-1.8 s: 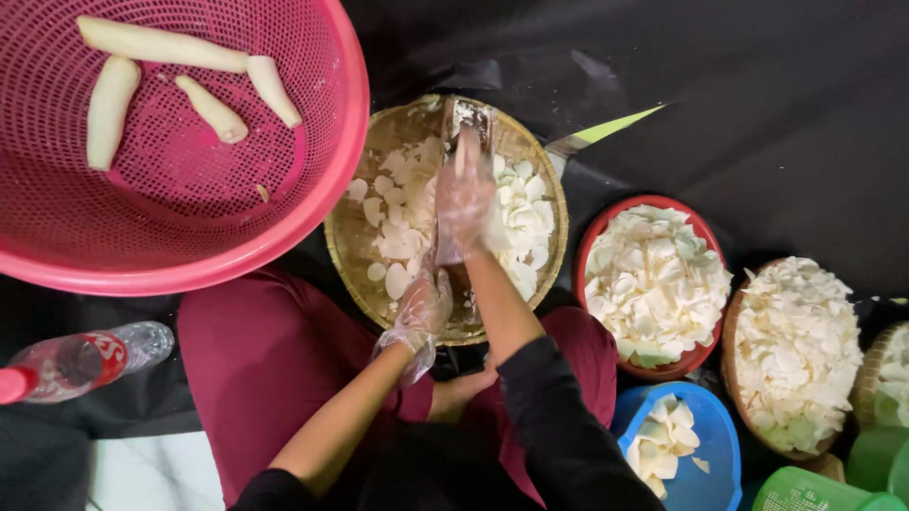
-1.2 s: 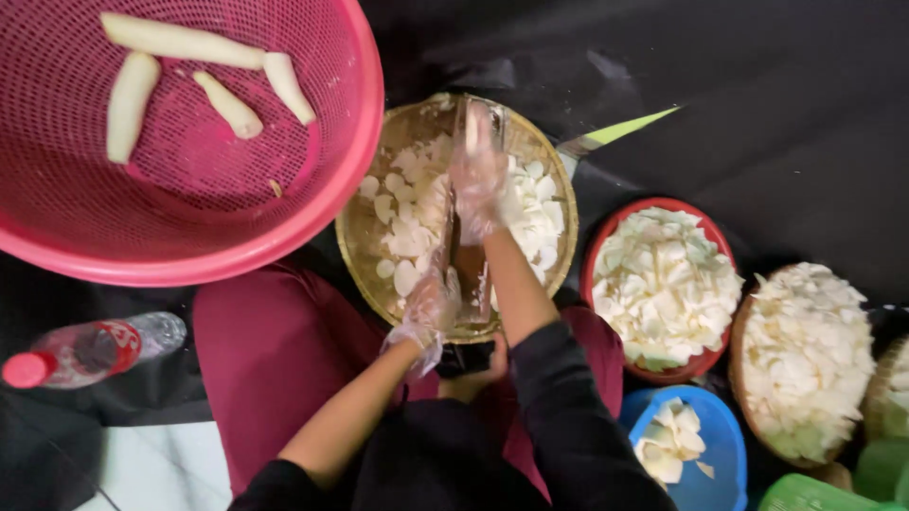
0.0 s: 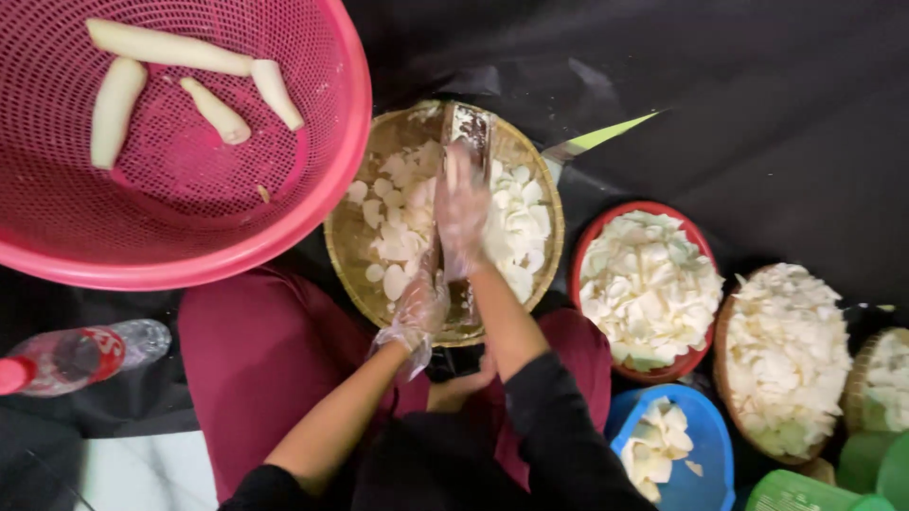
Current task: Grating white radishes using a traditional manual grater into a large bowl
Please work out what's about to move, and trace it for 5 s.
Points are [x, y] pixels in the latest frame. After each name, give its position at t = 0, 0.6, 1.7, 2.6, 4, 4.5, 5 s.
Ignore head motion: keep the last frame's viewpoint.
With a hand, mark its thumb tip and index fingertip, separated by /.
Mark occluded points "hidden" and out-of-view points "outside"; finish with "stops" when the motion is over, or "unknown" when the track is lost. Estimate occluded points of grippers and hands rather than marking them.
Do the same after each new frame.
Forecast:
wooden manual grater: [460, 213] [458, 213] [454, 205] [451, 215] [456, 215] [468, 236] [463, 244]
peeled white radish piece: [456, 177] [468, 106] [458, 107] [447, 143] [460, 161] [470, 221] [458, 184]
left hand: [445, 262]/[435, 243] [442, 271]/[430, 255] [437, 264]/[422, 241] [437, 267]/[424, 247] [443, 265]/[429, 253] [455, 284]/[434, 275] [456, 291]/[443, 306]
right hand: [449, 164]/[448, 140] [453, 96]/[449, 85] [456, 72]/[468, 99] [457, 150]/[459, 116] [464, 149]/[459, 117] [465, 211]/[464, 188] [458, 164]/[466, 149]

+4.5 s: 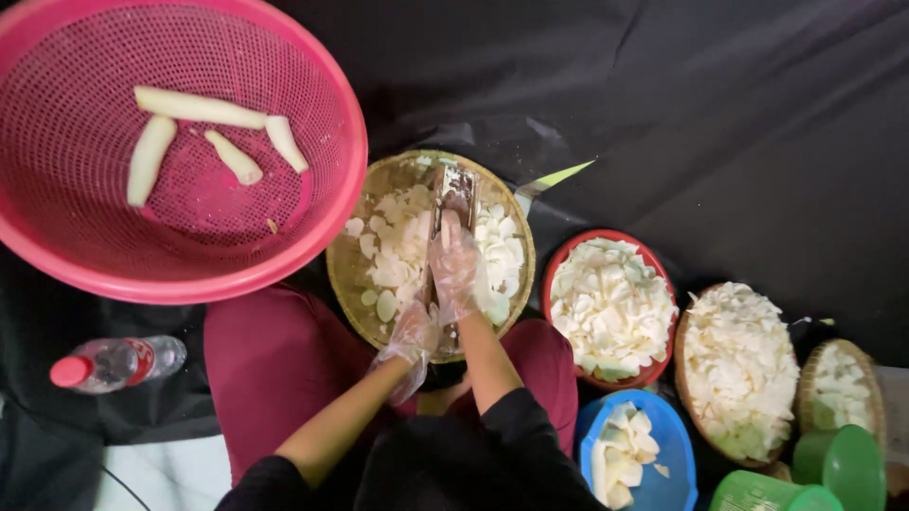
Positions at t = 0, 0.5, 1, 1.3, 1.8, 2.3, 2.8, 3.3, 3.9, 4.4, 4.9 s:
wooden manual grater: [450, 255] [445, 261] [441, 254] [441, 257] [433, 270] [435, 258] [436, 260] [439, 256] stops
peeled white radish piece: [449, 238] [439, 208] [431, 232] [433, 259] [433, 192] [429, 233] [435, 181] [434, 229] [437, 191] [440, 187] [437, 239]
left hand: [438, 298]/[420, 291] [438, 302]/[427, 317] [386, 324]/[392, 336] [414, 320]/[405, 329] [417, 304]/[412, 315] [427, 319]/[414, 315] [423, 298]/[416, 306] [427, 305]/[418, 306] [420, 296]/[412, 293] [422, 288]/[416, 289] [429, 301]/[416, 291]
right hand: [445, 230]/[444, 211] [439, 192]/[445, 179] [431, 221]/[433, 202] [425, 242]/[428, 224] [424, 175]/[433, 156] [425, 224]/[424, 211] [429, 166]/[447, 162] [444, 257]/[445, 222] [427, 168]/[446, 162] [423, 156]/[453, 172] [443, 219]/[452, 216]

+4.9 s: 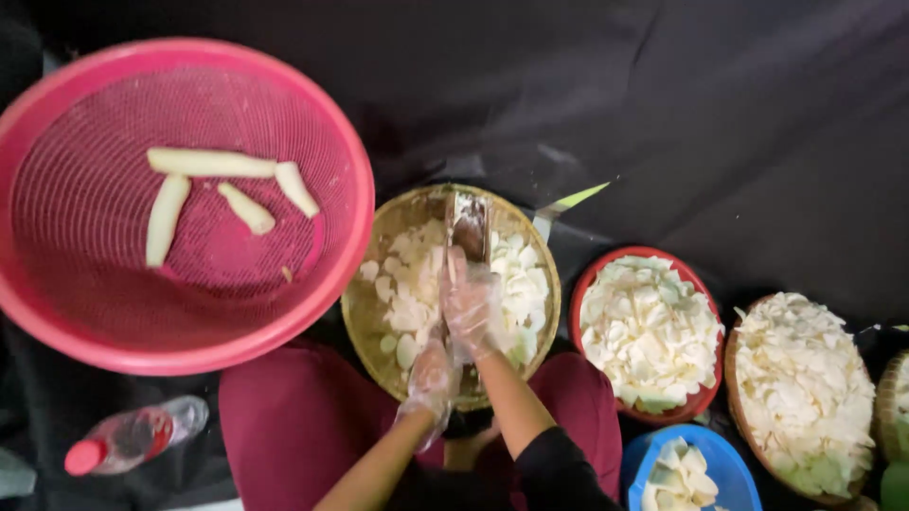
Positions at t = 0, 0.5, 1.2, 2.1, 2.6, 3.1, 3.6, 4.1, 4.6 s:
peeled white radish piece: [456, 277] [466, 210] [459, 239] [460, 215] [462, 216] [461, 290] [459, 223] [465, 224] [461, 288]
left hand: [453, 338]/[440, 327] [445, 344]/[439, 334] [452, 341]/[439, 330] [451, 329]/[442, 326] [449, 333]/[438, 321] [448, 312]/[446, 318] [457, 329]/[451, 339] [447, 325]/[442, 322] [455, 332]/[453, 336]
right hand: [461, 256]/[468, 253] [460, 184]/[476, 194] [449, 221]/[461, 213] [464, 184]/[480, 171] [450, 191]/[464, 194] [449, 273]/[454, 258] [449, 208]/[450, 195] [462, 211]/[476, 200] [452, 265]/[466, 255]

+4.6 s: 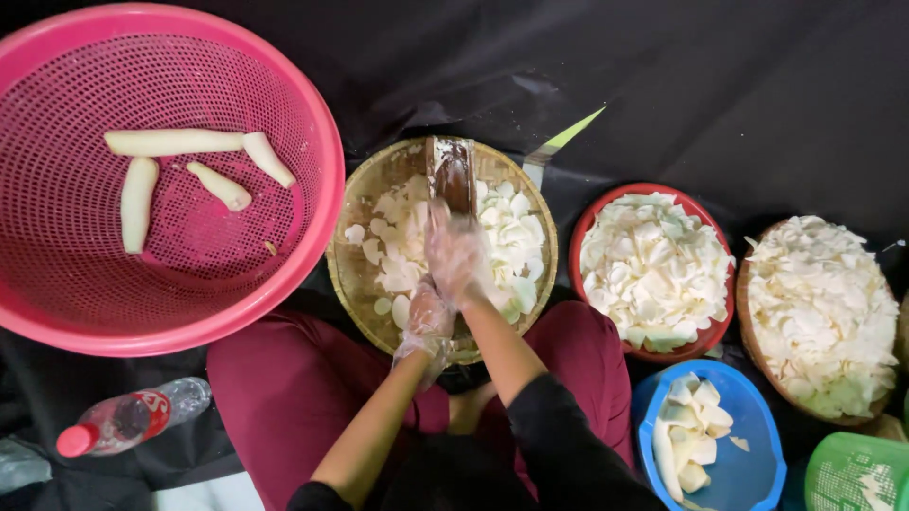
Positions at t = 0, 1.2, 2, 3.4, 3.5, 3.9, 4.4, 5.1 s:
wooden manual grater: [452, 238] [468, 224] [487, 236] [452, 234] stops
peeled white radish piece: [442, 236] [480, 223] [521, 235] [473, 241] [475, 241] [486, 241] [476, 244] [463, 267]
heap of thin radish slices: [398, 241] [398, 241] [425, 236] [394, 240] [393, 239] [389, 241] [396, 238] [401, 234]
left hand: [447, 285]/[446, 290] [475, 286]/[455, 273] [459, 266]/[446, 267] [408, 211]/[413, 220] [395, 219]/[402, 228] [404, 241]/[395, 225] [411, 262]/[402, 242] [368, 241]/[373, 252]
right hand: [430, 212]/[442, 200] [464, 215]/[474, 195] [512, 212]/[527, 197] [463, 214]/[476, 196] [466, 216]/[478, 198] [478, 217]/[489, 201] [474, 222]/[491, 206] [444, 251]/[465, 234]

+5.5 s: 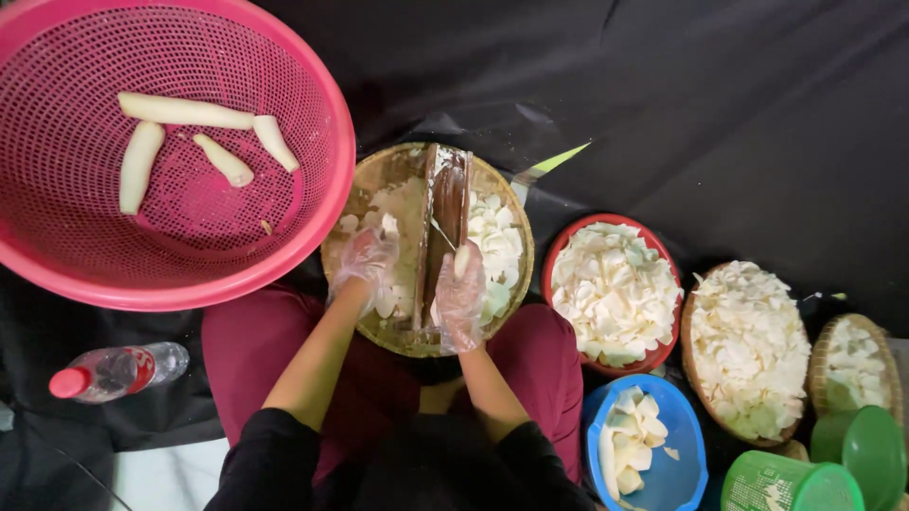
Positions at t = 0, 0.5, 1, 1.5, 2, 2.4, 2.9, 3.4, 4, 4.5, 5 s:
peeled white radish piece: [460, 268] [467, 254] [434, 209] [440, 193] [455, 255] [452, 242] [439, 268] [434, 275] [436, 278] [428, 231] [435, 271]
left hand: [356, 250]/[354, 242] [434, 294]/[405, 291] [429, 287]/[416, 270] [429, 265]/[420, 270] [423, 270]/[421, 288] [422, 272]/[419, 284] [425, 275]/[417, 277] [397, 286]/[389, 292] [390, 302]/[390, 310] [395, 292]/[405, 269] [403, 282]/[397, 293]
right hand: [449, 250]/[469, 234] [466, 234]/[487, 222] [424, 195]/[434, 184] [427, 185]/[442, 178] [453, 269]/[470, 246] [457, 255]/[462, 240] [436, 279]/[445, 277] [431, 282]/[444, 275] [432, 285]/[446, 276] [412, 241]/[445, 246] [428, 280]/[446, 269]

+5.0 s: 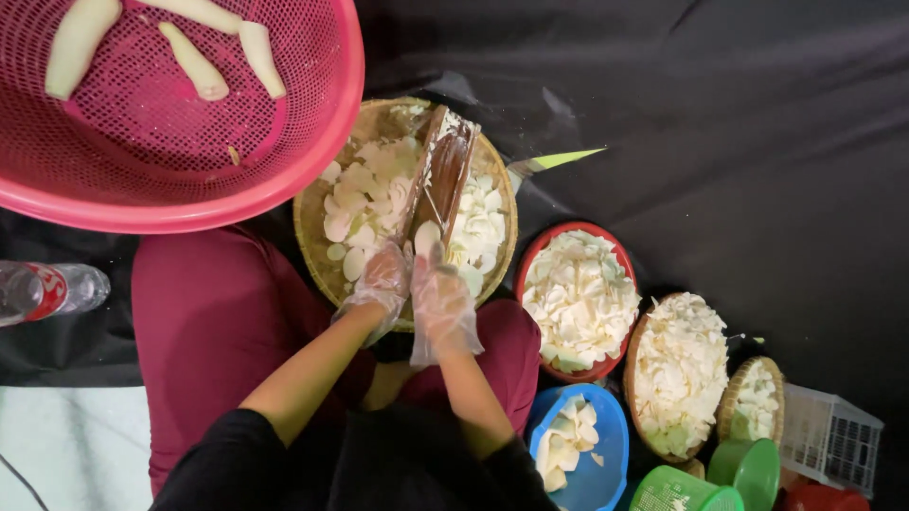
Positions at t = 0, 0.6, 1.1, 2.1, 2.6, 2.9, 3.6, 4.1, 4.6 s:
wooden manual grater: [438, 203] [435, 202] [425, 200] [415, 205] [414, 219] [417, 212] [428, 210] [421, 208] [420, 217]
peeled white radish piece: [428, 246] [427, 241] [429, 215] [419, 214] [440, 170] [431, 238] [430, 241] [423, 210] [444, 164]
left hand: [380, 248]/[371, 259] [410, 242]/[399, 253] [399, 243]/[387, 253] [400, 248]/[388, 239] [373, 239]/[359, 245] [393, 244]/[385, 248] [399, 246]/[393, 250] [390, 237]/[389, 236] [393, 243]/[386, 242]
right hand: [420, 254]/[438, 245] [418, 251]/[436, 277] [414, 221]/[434, 225] [408, 223]/[420, 251] [420, 186]/[428, 214] [418, 251]/[433, 238] [418, 247]/[431, 266] [414, 230]/[419, 237] [437, 168]/[441, 192]

